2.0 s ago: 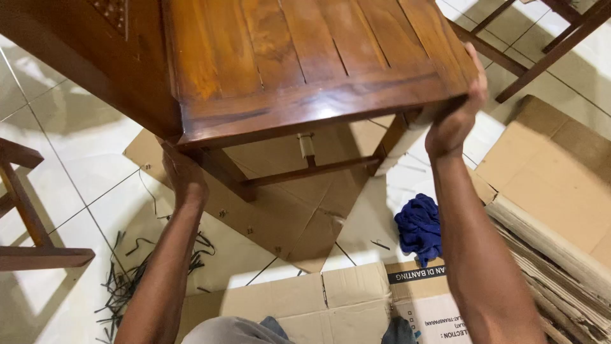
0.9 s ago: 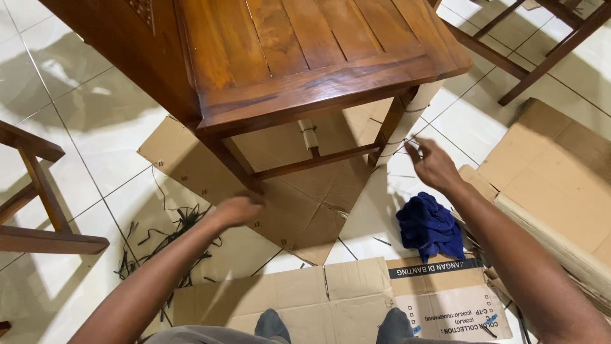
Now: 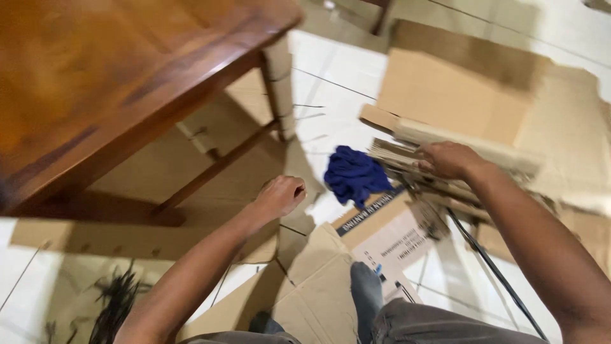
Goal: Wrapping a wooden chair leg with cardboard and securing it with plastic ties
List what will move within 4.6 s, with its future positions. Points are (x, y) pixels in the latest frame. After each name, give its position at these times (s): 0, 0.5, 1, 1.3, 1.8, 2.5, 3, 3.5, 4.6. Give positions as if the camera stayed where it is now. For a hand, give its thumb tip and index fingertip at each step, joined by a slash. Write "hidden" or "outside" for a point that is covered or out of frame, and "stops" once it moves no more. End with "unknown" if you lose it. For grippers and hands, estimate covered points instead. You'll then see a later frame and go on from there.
folded cardboard strip: hidden hidden hidden (449, 180) (379, 181) (247, 162) (244, 156) (238, 158) (233, 157)
left hand: (303, 192)/(297, 195) (326, 215)/(321, 214) (297, 221)/(293, 222) (290, 218)/(287, 215) (299, 203)/(310, 183) (218, 183)/(213, 169) (217, 177)/(212, 164) (210, 182)/(214, 159) (211, 172)/(208, 153)
right hand: (420, 162)/(420, 154) (464, 173)/(465, 170) (461, 160)/(465, 164) (448, 166)/(448, 165) (372, 173)/(362, 170) (287, 165)/(283, 146) (274, 142)/(273, 138) (266, 148)/(261, 140) (255, 151)/(244, 137)

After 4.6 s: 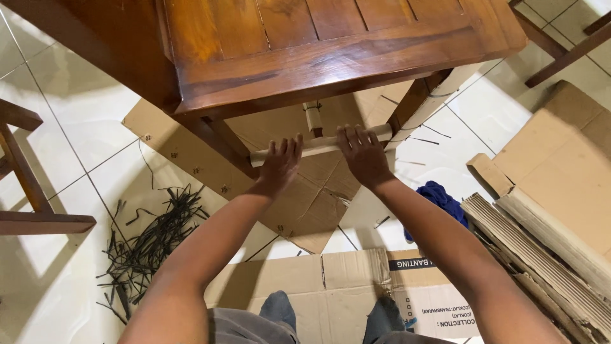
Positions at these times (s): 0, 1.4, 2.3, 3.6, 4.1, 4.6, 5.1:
left hand: (294, 153)/(299, 134) (280, 156)/(275, 149) (295, 207)/(292, 194) (242, 271)/(239, 260) (201, 311)/(188, 299) (165, 341)/(146, 324) outside
right hand: (345, 145)/(340, 129) (357, 157)/(354, 138) (346, 178)/(342, 165) (319, 208)/(312, 199) (277, 234)/(274, 228) (286, 220)/(282, 215) (240, 206)/(233, 198)

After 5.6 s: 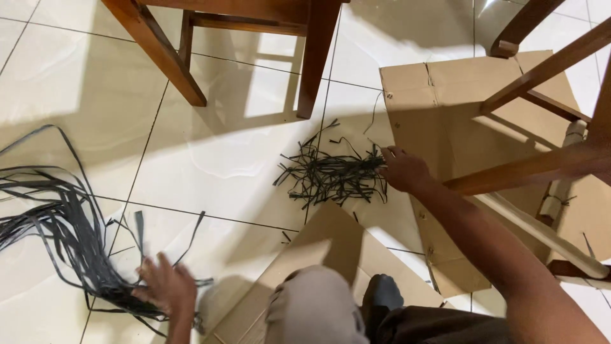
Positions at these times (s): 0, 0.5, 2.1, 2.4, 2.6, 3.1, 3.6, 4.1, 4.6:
wooden chair: (573, 153) (573, 153) (573, 153) outside outside outside (555, 131) (489, 126) (460, 126)
bundle of long black ties: (72, 225) (80, 274) stops
pile of short black ties: (332, 174) (323, 176) (198, 224) stops
stapled flat cardboard sheet: (482, 167) (482, 167) (482, 167) (482, 167) (482, 167) (482, 167) (491, 212) (553, 246) outside
left hand: (178, 266)/(164, 255) (314, 226)/(312, 200) (435, 205)/(444, 192) (537, 211)/(534, 169) (557, 191)/(545, 148) (544, 184)/(542, 154) (493, 161)/(494, 143) (462, 174)/(449, 174) (440, 191)/(437, 189)
right hand: (377, 171)/(384, 150) (335, 180)/(359, 152) (505, 243)/(509, 228) (604, 270)/(598, 283) outside outside outside outside outside

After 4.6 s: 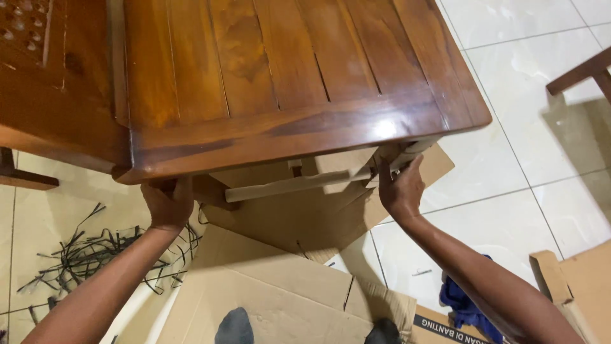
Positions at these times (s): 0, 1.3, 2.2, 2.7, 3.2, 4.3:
wooden chair: (277, 105) (272, 93) (293, 116) (321, 124) stops
stapled flat cardboard sheet: (310, 201) (349, 169) stops
plain creased cardboard mat: (282, 296) (282, 296) (282, 296) (282, 296) (282, 296) (336, 306)
printed cardboard piece: (449, 332) (449, 332) (449, 332) (449, 332) (449, 332) (431, 333)
left hand: (188, 172)/(184, 172) (240, 169)/(207, 173) (254, 204)/(250, 218) (261, 220)/(253, 205) (335, 278)/(321, 253) (369, 288)/(371, 257)
right hand: (380, 159)/(404, 157) (389, 120)/(409, 114) (409, 156)/(427, 148) (476, 261)/(487, 252) outside (466, 328)/(469, 298)

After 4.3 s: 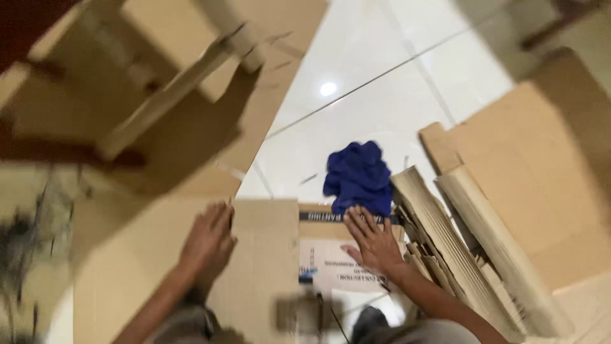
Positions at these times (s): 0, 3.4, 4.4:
folded cardboard strip: (167, 98) (167, 98) (143, 91)
plain creased cardboard mat: (186, 272) (183, 293) (183, 293)
printed cardboard piece: (344, 250) (256, 338) (288, 314)
right hand: (343, 248)/(344, 219) (289, 262)/(278, 244) (304, 261)/(303, 254)

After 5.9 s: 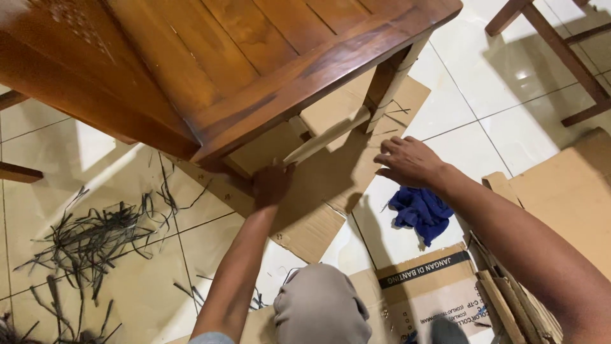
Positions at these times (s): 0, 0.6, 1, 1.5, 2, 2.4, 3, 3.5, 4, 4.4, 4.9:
folded cardboard strip: (320, 141) (293, 147) (293, 144) (293, 144) (293, 144) (293, 144) (293, 144) (293, 144) (293, 144) (293, 144) (297, 155)
pile of short black ties: (95, 239) (95, 239) (95, 239) (95, 239) (74, 197) (119, 220) (135, 250) stops
single black plastic tie: hidden hidden hidden hidden hidden hidden hidden (181, 201) (263, 192) (313, 160) (354, 153)
left hand: (293, 164)/(279, 175) (280, 190)/(274, 171) (219, 238)/(214, 225) (137, 224)/(109, 225) (103, 179)/(75, 180) (156, 209)/(132, 203) (185, 189)/(181, 183) (173, 197)/(179, 194) (263, 204)/(258, 198) (308, 187)/(303, 190) (328, 157)/(331, 145)
right hand: (379, 174)/(382, 163) (315, 153)/(303, 139) (287, 194)/(269, 197) (253, 243)/(241, 217) (240, 250)/(229, 217) (238, 247)/(225, 214) (273, 238)/(267, 226) (303, 224)/(303, 215) (270, 190)/(269, 193) (309, 170)/(311, 174) (361, 164)/(361, 166)

